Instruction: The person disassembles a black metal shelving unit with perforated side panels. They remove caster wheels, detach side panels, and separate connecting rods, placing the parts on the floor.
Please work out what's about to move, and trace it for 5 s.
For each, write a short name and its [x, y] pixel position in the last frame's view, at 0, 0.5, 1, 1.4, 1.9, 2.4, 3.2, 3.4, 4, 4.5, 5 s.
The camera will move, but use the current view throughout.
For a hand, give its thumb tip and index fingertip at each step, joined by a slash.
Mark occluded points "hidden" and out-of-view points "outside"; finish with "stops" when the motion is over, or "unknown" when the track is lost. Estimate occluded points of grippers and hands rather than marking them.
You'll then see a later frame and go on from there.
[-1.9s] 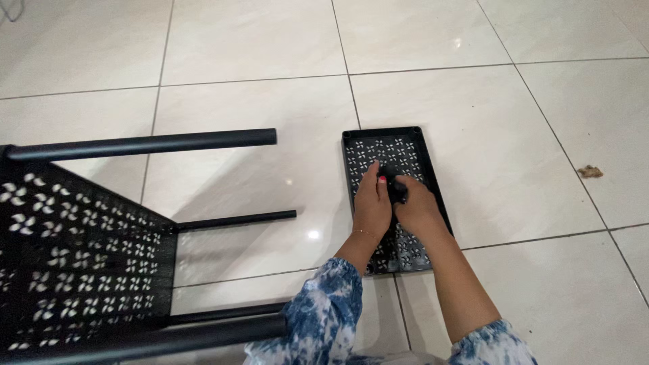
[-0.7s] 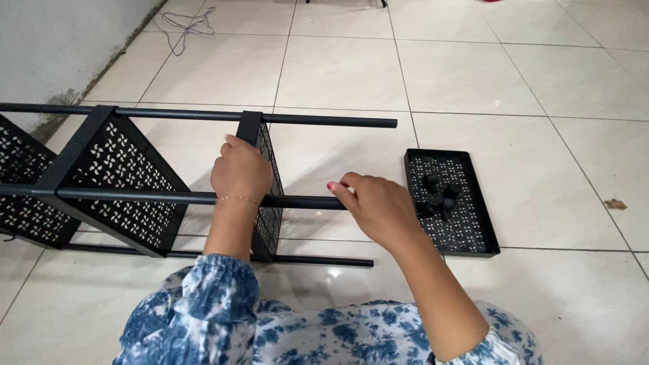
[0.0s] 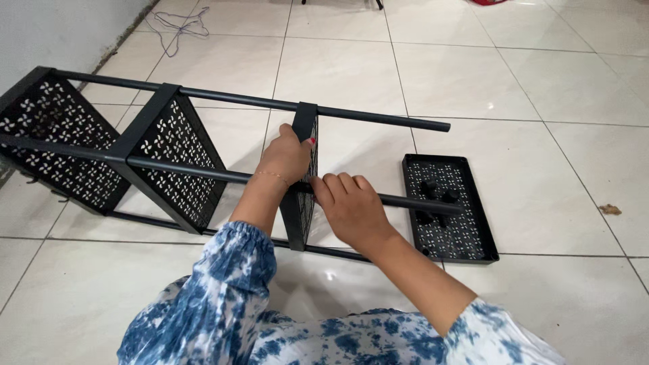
black shelving unit: [170, 162] [156, 169] [158, 166] [163, 163] [173, 164] [176, 164] [184, 160] stops
black perforated shelf tray: [302, 177] [299, 175] [298, 173] [301, 170] [308, 169] [313, 168] [316, 168] [315, 169] [312, 171] [315, 169] [318, 175]
black metal rod: [383, 200] [386, 187] [385, 184] [399, 194] [411, 199] hidden hidden hidden hidden hidden hidden
black metal rod: [383, 119] [373, 109] [369, 109] [372, 105] [377, 103] [383, 104] [384, 109] [385, 110] [400, 149] [422, 188] [441, 191]
black metal rod: [347, 254] [349, 247] [350, 245] [352, 239] [359, 237] [364, 237] [363, 233] [362, 233] [363, 234] [367, 233] [372, 240]
black metal rod: hidden hidden hidden [352, 183] [356, 182] [354, 182] [360, 177] [361, 178] [361, 178] [363, 176] [368, 182]
black metal rod: [206, 172] [204, 180] [203, 178] [206, 177] [213, 177] [217, 176] [223, 186] [224, 185] [219, 186] [218, 183] [221, 188]
left hand: [310, 141]/[288, 139] [301, 137]/[288, 140] [305, 135]/[293, 141] [310, 135]/[297, 141] [313, 136]/[297, 136] [321, 137]/[297, 127] [324, 118]/[314, 104] [324, 120]/[315, 105] [323, 119]/[313, 103] [323, 115]/[313, 98] [334, 123]/[308, 97]
right hand: [327, 200]/[317, 179] [312, 189]/[316, 182] [315, 194]/[322, 190] [367, 218]/[362, 214] [420, 233]/[407, 224] [378, 164]/[377, 157] [337, 122]/[327, 111] [330, 121]/[330, 115] [376, 168]/[374, 161] [432, 222]/[420, 220] [403, 228]/[403, 213]

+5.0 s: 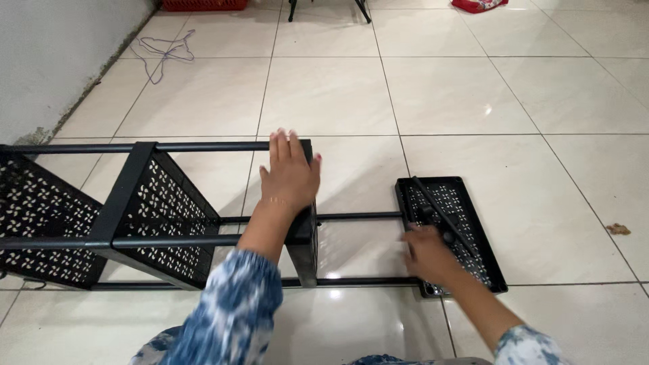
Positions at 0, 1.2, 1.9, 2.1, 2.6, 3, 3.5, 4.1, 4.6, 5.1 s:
black shelving unit: [154, 217] [162, 204] [174, 212] [173, 214] [172, 212] [177, 212] [180, 213] [172, 217] [149, 208] [155, 201]
black perforated shelf tray: [303, 216] [299, 181] [304, 204] [303, 207] [303, 204] [308, 205] [309, 206] [308, 211] [305, 200] [314, 192]
black metal rod: [368, 281] [374, 243] [370, 256] [370, 262] [365, 255] [386, 228] [416, 222] stops
black metal rod: [360, 216] [357, 235] [362, 278] [360, 283] [349, 280] [362, 279] [364, 280] [374, 293] [378, 271] [389, 247]
black metal rod: [198, 240] [219, 114] [243, 136] [243, 138] [243, 138] [247, 137] [250, 138] [249, 141] [246, 137] [254, 138]
black metal rod: [218, 146] [237, 140] [255, 177] [255, 179] [255, 178] [260, 178] [262, 179] [260, 184] [252, 197] [259, 198]
left hand: [319, 155]/[290, 130] [310, 207]/[299, 209] [308, 210]/[296, 213] [305, 217]/[292, 217] [303, 213]/[291, 213] [310, 213]/[299, 214] [312, 213]/[303, 218] [323, 282]/[312, 260] [313, 257]/[293, 260] [326, 234]/[300, 247]
right hand: [403, 257]/[402, 240] [306, 237]/[318, 202] [329, 256]/[324, 249] [331, 268]/[322, 259] [312, 260]/[318, 256] [341, 260]/[349, 254] [419, 273]/[417, 268] [328, 296]/[331, 293] [317, 273]/[321, 265] [322, 258]/[343, 257]

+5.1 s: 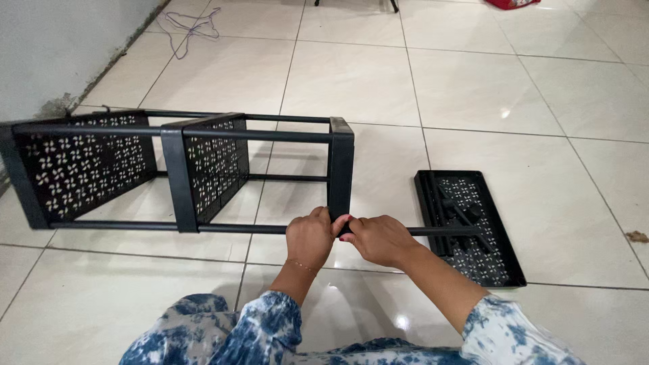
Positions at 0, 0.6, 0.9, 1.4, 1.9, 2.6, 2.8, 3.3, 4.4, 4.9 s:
black shelving unit: [193, 172] [198, 175] [210, 176] [219, 189] [213, 190] [221, 189] [220, 189] [220, 190] [221, 181] [218, 184]
black perforated shelf tray: [341, 175] [340, 178] [350, 181] [362, 186] [359, 183] [359, 179] [357, 179] [358, 182] [364, 185] [383, 188]
black metal rod: [414, 231] [432, 210] [436, 210] [460, 216] stops
black metal rod: [288, 119] [288, 116] [297, 115] [301, 119] [293, 115] [293, 115] [291, 116] [293, 117] [302, 114] [299, 130]
black metal rod: [288, 177] [289, 175] [300, 173] [305, 173] [299, 169] [299, 159] [298, 160] [300, 160] [305, 150] [314, 104]
left hand: [350, 216]/[324, 227] [349, 224]/[323, 233] [359, 233]/[334, 240] [354, 260]/[353, 256] [354, 260]/[340, 260] [355, 264]/[360, 255] [360, 244]/[364, 221] [371, 236]/[352, 231] [354, 227]/[354, 223] [382, 168]/[373, 128]
right hand: [345, 238]/[364, 239] [384, 238]/[398, 243] [432, 243]/[432, 244] [344, 235]/[376, 210] [349, 240]/[368, 209] [359, 247]/[376, 221] [356, 242]/[382, 204] [360, 240]/[372, 191] [360, 199]/[370, 197] [364, 236]/[388, 218]

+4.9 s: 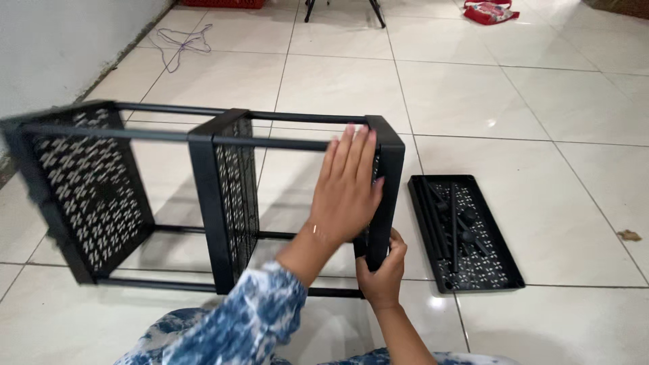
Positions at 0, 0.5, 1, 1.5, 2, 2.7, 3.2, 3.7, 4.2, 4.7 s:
black shelving unit: [208, 201] [207, 207] [213, 194] [215, 194] [214, 190] [208, 198] [198, 223] [186, 230] [192, 210] [192, 210]
black perforated shelf tray: [379, 201] [390, 207] [389, 213] [392, 216] [383, 208] [383, 226] [396, 228] [395, 234] [415, 240] [468, 239]
black metal rod: [292, 144] [302, 191] [297, 215] [295, 215] [290, 211] [297, 237] [319, 260] [322, 255] [290, 186] [290, 186]
black metal rod: [307, 118] [307, 126] [314, 133] [315, 134] [312, 129] [314, 142] [307, 156] [300, 155] [305, 118] [305, 118]
black metal rod: hidden hidden hidden hidden hidden [322, 222] [328, 229] [326, 226] [309, 202] [309, 202]
left hand: [379, 181]/[368, 140] [405, 203]/[387, 182] [394, 234]/[378, 221] [400, 237]/[378, 221] [369, 207]/[370, 201] [368, 161]/[370, 152] [377, 163]/[374, 152] [389, 159]/[363, 154] [433, 181]/[431, 179] [469, 232]/[446, 224]
right hand: [362, 251]/[386, 232] [413, 220]/[415, 205] [392, 196]/[376, 181] [384, 198]/[384, 196] [372, 171]/[405, 133] [373, 193]/[405, 157] [381, 172]/[381, 147] [388, 173]/[385, 156] [436, 174]/[440, 161] [544, 229]/[551, 218]

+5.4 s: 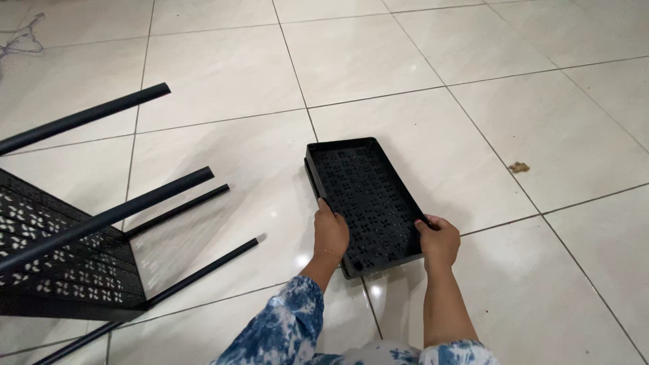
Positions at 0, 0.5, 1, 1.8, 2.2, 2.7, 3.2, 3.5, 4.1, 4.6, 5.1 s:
black shelving unit: [56, 248] [56, 248] [56, 248] [15, 258] [88, 232] [99, 229] [106, 224] [107, 227] [104, 226] [109, 227] [112, 225]
black perforated shelf tray: [367, 206] [365, 205] [353, 212] stops
black metal rod: [107, 218] [107, 218] [107, 218] [128, 216] [142, 268] [146, 275] [93, 303] [15, 339] [0, 348] [222, 322] [170, 331]
black metal rod: [81, 119] [81, 119] [81, 119] [69, 123] [168, 137] [175, 137] [177, 130] [189, 125] [186, 131] [197, 157] [222, 203]
black metal rod: [177, 211] [177, 211] [177, 211] [177, 211] hidden hidden hidden hidden [241, 196] [251, 213] [232, 120]
left hand: [336, 213]/[319, 197] [341, 216]/[321, 203] [322, 187]/[304, 174] [6, 210]/outside [79, 216]/[44, 199] [95, 201]/[75, 213] [107, 195]/[88, 204] [129, 183]/[92, 176] [128, 193]/[98, 187] [136, 223]/[101, 211] [158, 257]/[124, 251]
right hand: [419, 222]/[424, 218] [412, 223]/[419, 221] [392, 188]/[388, 182] [208, 177]/[207, 170] [221, 212]/[227, 211] [96, 273]/[115, 264] [113, 270]/[150, 254] [113, 271]/[156, 247] [210, 234]/[221, 230] [286, 223]/[289, 218] [305, 195]/[307, 176]

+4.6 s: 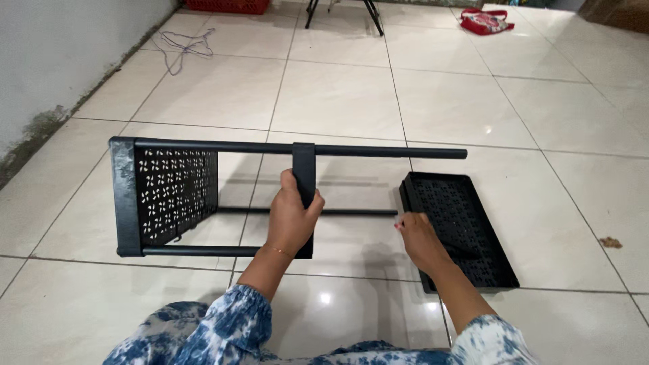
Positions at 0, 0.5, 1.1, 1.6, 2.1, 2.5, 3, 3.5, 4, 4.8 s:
black shelving unit: [233, 200] [238, 198] [246, 202] [246, 196] [257, 199] [259, 204] [260, 205] [259, 201] [250, 193] [255, 193]
black metal rod: [446, 244] [456, 226] stops
black metal rod: [391, 152] [393, 188] [386, 222] [375, 245] [397, 241] [406, 214] [448, 226] stops
black metal rod: [360, 213] [363, 137] [358, 129] [364, 134] [376, 139] [379, 138] [379, 141] [384, 129] [416, 135] [431, 195]
left hand: [319, 190]/[299, 176] [317, 220]/[297, 209] [312, 226]/[302, 244] [309, 202]/[299, 211] [319, 207]/[310, 215] [326, 212]/[316, 218] [328, 214]/[315, 206] [325, 225]/[312, 221] [315, 155]/[297, 130] [342, 183]/[319, 184]
right hand: [398, 226]/[398, 223] [417, 207]/[421, 192] [317, 229]/[325, 226] [314, 251]/[324, 249] [331, 257]/[345, 262] [375, 244]/[379, 243] [413, 229]/[403, 217] [312, 191]/[332, 182] [303, 208]/[332, 173] [351, 219]/[358, 196]

